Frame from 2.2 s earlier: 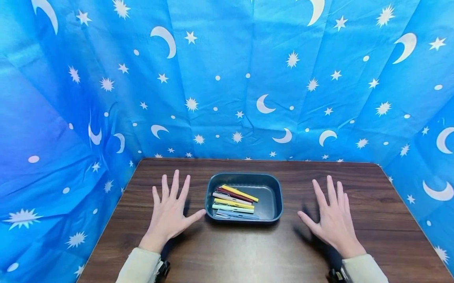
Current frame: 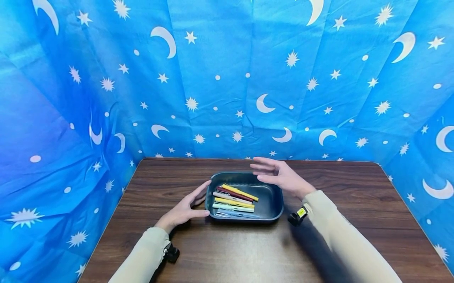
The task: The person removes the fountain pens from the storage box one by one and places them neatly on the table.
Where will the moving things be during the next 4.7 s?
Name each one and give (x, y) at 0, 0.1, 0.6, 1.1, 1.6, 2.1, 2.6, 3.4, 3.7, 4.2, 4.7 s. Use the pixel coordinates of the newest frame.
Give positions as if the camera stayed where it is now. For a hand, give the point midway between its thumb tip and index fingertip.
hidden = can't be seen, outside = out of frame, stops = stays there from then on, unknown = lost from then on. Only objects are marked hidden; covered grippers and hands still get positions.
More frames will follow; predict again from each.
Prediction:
right hand: (245, 166) (242, 168) (232, 175) (231, 184) (231, 187) (236, 189) stops

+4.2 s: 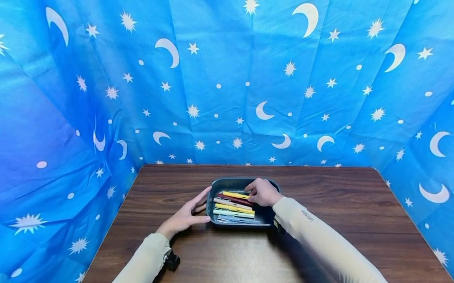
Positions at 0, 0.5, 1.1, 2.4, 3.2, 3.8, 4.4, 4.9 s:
yellow fountain pen: (240, 197) (242, 196) (244, 190) (261, 186) (281, 184) (303, 186) (304, 192) (303, 194)
right hand: (236, 193) (238, 194) (240, 191) (255, 186) (276, 185) (297, 186) (297, 192) (297, 194)

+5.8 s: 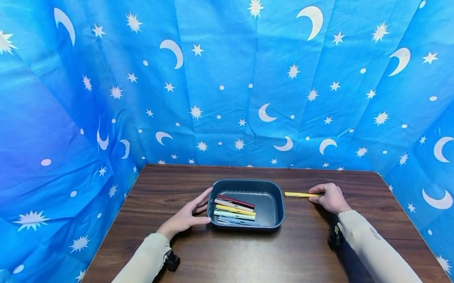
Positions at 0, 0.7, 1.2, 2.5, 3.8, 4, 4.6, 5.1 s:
right hand: (298, 195) (297, 188) (282, 173) (236, 179) (234, 198) (234, 199) (234, 200) (234, 196)

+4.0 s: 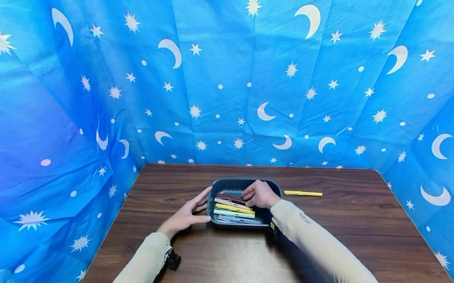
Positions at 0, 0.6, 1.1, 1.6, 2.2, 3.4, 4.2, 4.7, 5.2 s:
dark red fountain pen: (236, 200) (236, 199) (236, 198) (239, 192) (251, 185) (297, 184) (307, 200) stops
right hand: (234, 198) (234, 199) (233, 195) (236, 191) (246, 185) (292, 183) (301, 197) (301, 200) (300, 201)

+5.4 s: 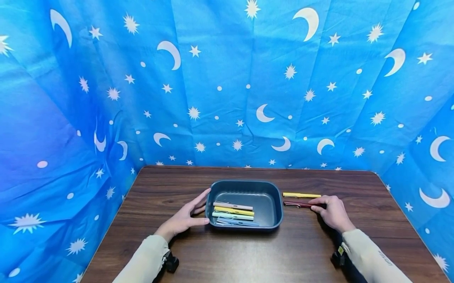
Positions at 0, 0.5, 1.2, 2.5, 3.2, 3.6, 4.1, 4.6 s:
right hand: (298, 203) (298, 202) (299, 202) (301, 195) (272, 177) (256, 175) (241, 178) (234, 188)

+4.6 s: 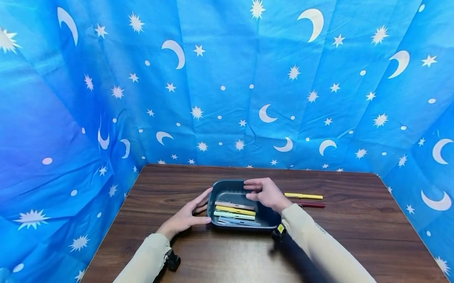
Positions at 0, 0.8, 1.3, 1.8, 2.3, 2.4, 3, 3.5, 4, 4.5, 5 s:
pale pink fountain pen: (235, 205) (235, 205) (235, 205) (235, 204) (236, 204) (236, 204) (239, 201) (240, 195) (246, 195) (255, 195) (269, 197)
right hand: (236, 188) (233, 200) (234, 203) (234, 203) (235, 201) (235, 201) (237, 198) (238, 193) (244, 193) (253, 196) (267, 197)

